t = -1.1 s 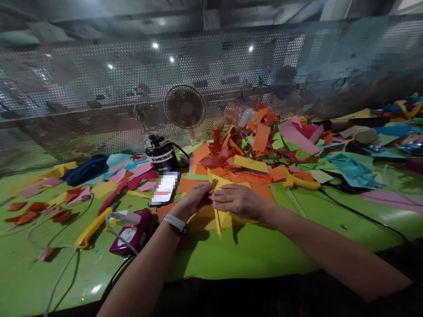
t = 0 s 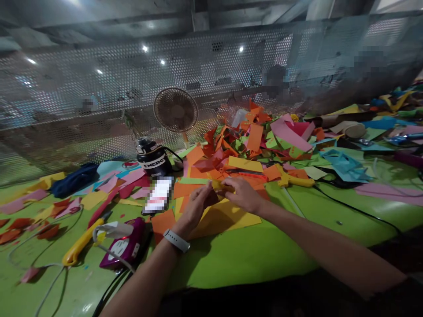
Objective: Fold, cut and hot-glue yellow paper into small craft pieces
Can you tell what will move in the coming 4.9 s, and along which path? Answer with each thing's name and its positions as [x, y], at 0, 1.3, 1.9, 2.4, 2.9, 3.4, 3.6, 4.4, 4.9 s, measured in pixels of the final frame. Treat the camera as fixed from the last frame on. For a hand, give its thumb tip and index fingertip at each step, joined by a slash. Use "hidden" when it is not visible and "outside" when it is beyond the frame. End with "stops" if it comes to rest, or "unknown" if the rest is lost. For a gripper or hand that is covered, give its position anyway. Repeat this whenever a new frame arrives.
left hand: [212, 184]/[219, 193] [212, 182]/[212, 184] [211, 181]/[210, 184] [211, 182]/[210, 184] [211, 181]/[210, 183] [211, 182]/[210, 186] [212, 181]/[211, 185] [212, 182]/[209, 190] [216, 185]/[215, 193]
right hand: [219, 193]/[220, 193] [218, 182]/[224, 179] [219, 181]/[224, 180] [219, 180]/[225, 182] [220, 178]/[224, 181] [225, 169]/[227, 183] [222, 174]/[223, 186] [217, 182]/[229, 193] [216, 193]/[229, 196]

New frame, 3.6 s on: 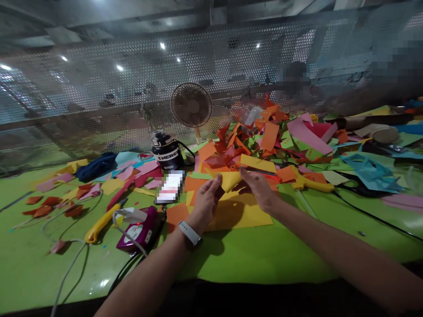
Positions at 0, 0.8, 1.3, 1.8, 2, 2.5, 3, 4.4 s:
left hand: [225, 177]/[223, 182] [224, 178]/[221, 186] [229, 182]/[226, 189] [221, 180]/[223, 186] [227, 188]/[229, 196] [228, 197]/[229, 206] [235, 194]/[233, 196] [233, 195]/[232, 197]
right hand: [235, 171]/[235, 183] [229, 178]/[240, 190] [228, 190]/[241, 194] [232, 179]/[241, 188] [231, 183]/[240, 191] [230, 189]/[242, 194] [228, 189]/[241, 193] [231, 194]/[238, 198]

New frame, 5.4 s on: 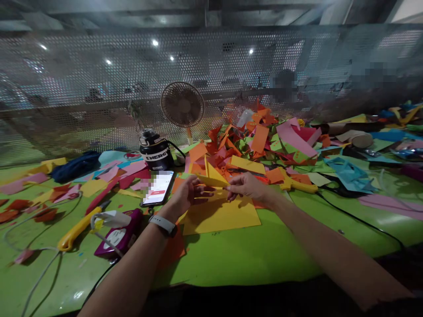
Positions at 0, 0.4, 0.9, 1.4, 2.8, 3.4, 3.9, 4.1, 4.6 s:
folded yellow paper: [214, 179] [222, 189] [225, 181] [196, 165] [194, 164] [198, 165] [197, 164] [201, 165] [206, 169]
black-handled scissors: hidden hidden hidden hidden hidden hidden [265, 147] [243, 188] [236, 203]
left hand: [202, 179]/[205, 183] [212, 190]/[213, 189] [216, 186]/[214, 191] [192, 170]/[193, 173] [190, 170]/[191, 171] [194, 171]/[195, 174] [194, 171]/[195, 176] [196, 171]/[199, 178] [202, 175]/[204, 185]
right hand: [224, 189]/[228, 194] [219, 192]/[230, 196] [221, 180]/[230, 188] [305, 119]/[303, 129] [261, 171]/[258, 173] [265, 167]/[265, 164] [259, 144]/[260, 146] [231, 183]/[232, 186] [246, 216]/[246, 208]

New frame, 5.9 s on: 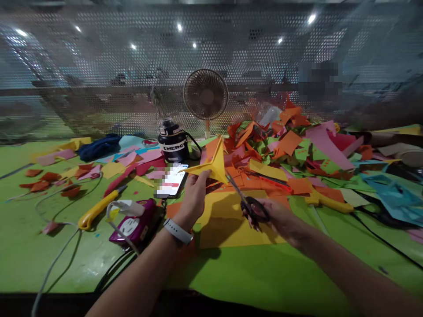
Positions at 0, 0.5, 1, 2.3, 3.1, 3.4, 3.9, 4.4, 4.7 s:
folded yellow paper: [216, 166] [216, 163] [223, 166] [224, 167] [225, 167] [226, 166] [226, 167] [230, 169] [230, 169]
left hand: [211, 170]/[210, 175] [210, 167]/[212, 174] [217, 171]/[216, 177] [220, 174]/[219, 176] [220, 174]/[216, 183] [220, 173]/[219, 180] [219, 174]/[217, 179] [222, 176]/[216, 186] [222, 176]/[216, 186]
right hand: [251, 208]/[243, 213] [247, 212]/[251, 212] [242, 216]/[246, 218] [245, 207]/[247, 217] stops

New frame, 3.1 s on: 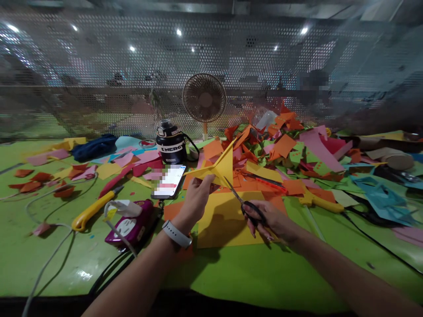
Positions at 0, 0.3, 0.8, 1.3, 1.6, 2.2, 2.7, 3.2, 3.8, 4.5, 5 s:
folded yellow paper: [223, 167] [223, 167] [224, 168] [228, 170] [228, 170] [231, 173] [234, 174] [235, 175] [234, 176] [216, 167] [229, 181]
black-handled scissors: [243, 204] [244, 204] [244, 204] [244, 203] [244, 203] [245, 202] [245, 201] [245, 200] [245, 200] [252, 193] [262, 188]
left hand: [218, 174]/[214, 183] [218, 174]/[216, 180] [216, 174]/[214, 180] [219, 177]/[213, 186] [220, 176]/[213, 186] [224, 179]/[218, 190] [224, 181]/[220, 192] [227, 181]/[217, 196] [227, 181]/[219, 195] [211, 173]/[212, 176] [219, 182]/[218, 184]
right hand: [243, 206]/[246, 218] [243, 206]/[246, 217] [241, 208]/[245, 215] [241, 206]/[245, 214] [241, 206]/[245, 214] [242, 207]/[246, 214] [242, 205]/[246, 213] [243, 204]/[247, 213] [242, 204]/[245, 212] [247, 198]/[254, 204] [265, 193]/[271, 198]

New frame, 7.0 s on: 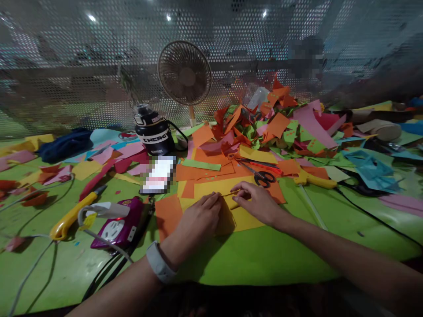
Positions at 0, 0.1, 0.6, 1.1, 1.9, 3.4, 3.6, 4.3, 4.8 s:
left hand: [216, 213]/[224, 202] [216, 212]/[224, 202] [217, 214]/[221, 210] [217, 218]/[224, 211] [215, 217]/[223, 211] [242, 230]/[228, 216] [242, 228]/[229, 214] [237, 225]/[230, 208] [240, 230]/[230, 207]
right hand: [234, 198]/[231, 194] [235, 198]/[231, 195] [235, 195]/[231, 186] [233, 195]/[229, 186] [235, 195]/[230, 188] [236, 194]/[230, 186] [241, 193]/[234, 187] [235, 220]/[230, 199] [236, 218]/[230, 202]

